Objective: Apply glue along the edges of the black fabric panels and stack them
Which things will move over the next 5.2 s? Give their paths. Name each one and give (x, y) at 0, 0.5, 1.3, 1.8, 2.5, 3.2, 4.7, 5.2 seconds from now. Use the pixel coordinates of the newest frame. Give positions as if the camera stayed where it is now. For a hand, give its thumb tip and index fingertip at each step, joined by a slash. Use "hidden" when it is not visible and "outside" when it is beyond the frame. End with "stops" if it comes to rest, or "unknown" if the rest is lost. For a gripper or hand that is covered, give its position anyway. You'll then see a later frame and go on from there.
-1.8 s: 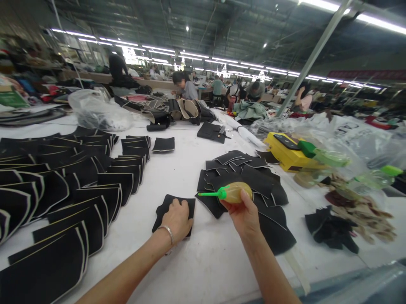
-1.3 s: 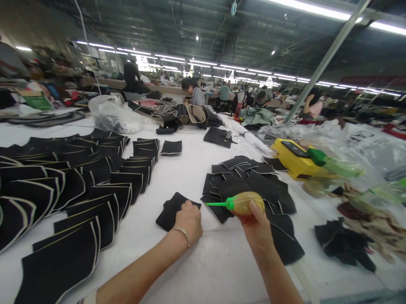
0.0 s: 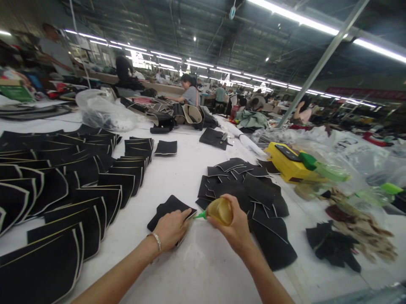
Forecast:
glue squeeze bottle with green nozzle: (219, 211) (222, 208) (218, 222) (219, 223) (223, 212) (231, 213) (263, 204) (268, 204)
black fabric panel: (171, 215) (172, 215) (172, 218) (172, 217) (172, 216) (172, 216) (178, 179) (168, 148)
left hand: (187, 218)/(192, 210) (184, 221)/(190, 212) (184, 224)/(189, 213) (184, 225)/(189, 213) (184, 224)/(189, 213) (183, 222)/(188, 212) (170, 177)/(162, 182) (163, 146)/(164, 148)
right hand: (209, 215)/(221, 197) (213, 212)/(224, 198) (211, 227)/(220, 208) (211, 228)/(220, 209) (216, 218)/(227, 201) (234, 208)/(230, 204) (270, 201)/(249, 193) unknown

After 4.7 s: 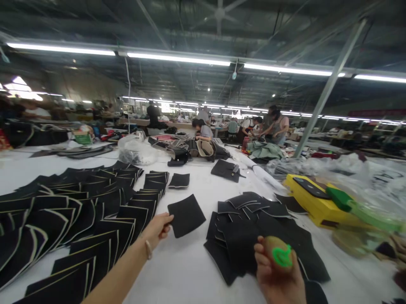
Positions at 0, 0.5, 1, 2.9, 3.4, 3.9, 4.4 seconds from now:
glue squeeze bottle with green nozzle: (278, 255) (286, 255) (293, 256) (275, 282) (274, 287) (273, 293) (251, 285)
black fabric panel: (187, 215) (180, 181) (178, 181) hidden hidden (180, 180) (180, 180)
left hand: (178, 213)/(170, 217) (176, 179)/(177, 181) (191, 189)/(190, 192) unknown

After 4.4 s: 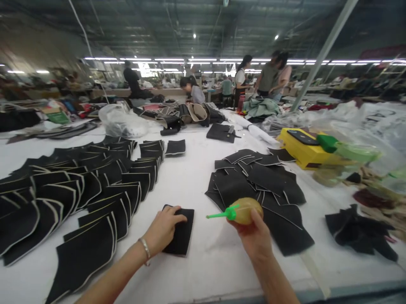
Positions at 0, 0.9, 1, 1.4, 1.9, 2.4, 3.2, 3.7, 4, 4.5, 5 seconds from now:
glue squeeze bottle with green nozzle: (244, 211) (237, 209) (237, 210) (226, 213) (216, 212) (207, 213) (210, 212) (209, 214) (205, 224) (206, 225) (214, 210)
black fabric panel: (178, 230) (169, 225) (167, 224) stops
left hand: (171, 225)/(187, 224) (183, 237)/(185, 225) (182, 236)/(185, 229) (179, 232)/(184, 232) (179, 222)/(184, 224) (175, 225)/(187, 217) stops
right hand: (251, 208)/(245, 202) (237, 208)/(243, 197) (236, 209)/(243, 197) (221, 215)/(233, 198) (207, 218)/(219, 196) (198, 221)/(208, 197) (202, 217)/(212, 198) (201, 221)/(211, 202) (198, 229)/(208, 208) (198, 234)/(208, 210) (206, 216)/(217, 198)

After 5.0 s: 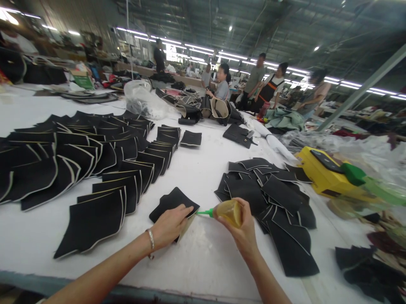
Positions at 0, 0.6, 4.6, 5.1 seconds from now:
glue squeeze bottle with green nozzle: (228, 212) (279, 200) hidden hidden
black fabric panel: (174, 209) (179, 213) (190, 141) (190, 141)
left hand: (187, 216)/(194, 208) (178, 206)/(180, 194) unknown
right hand: (219, 216)/(232, 201) (295, 199)/(264, 187) unknown

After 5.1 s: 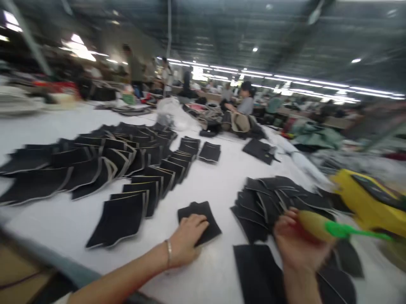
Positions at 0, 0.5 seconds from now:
left hand: (202, 252)/(215, 227) (203, 240)/(210, 230)

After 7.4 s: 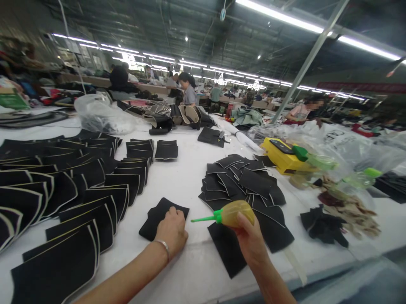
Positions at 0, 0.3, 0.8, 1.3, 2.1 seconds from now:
glue squeeze bottle with green nozzle: (235, 215) (229, 210) (211, 208) (212, 205) (214, 203)
left hand: (180, 230)/(181, 222) (174, 219)/(178, 221) (174, 219)/(184, 212) (177, 219)/(184, 211) (176, 222)/(183, 210)
right hand: (238, 212)/(238, 205) (227, 210)/(234, 199) (202, 213)/(213, 194) (202, 209)/(213, 193) (205, 208)/(215, 195)

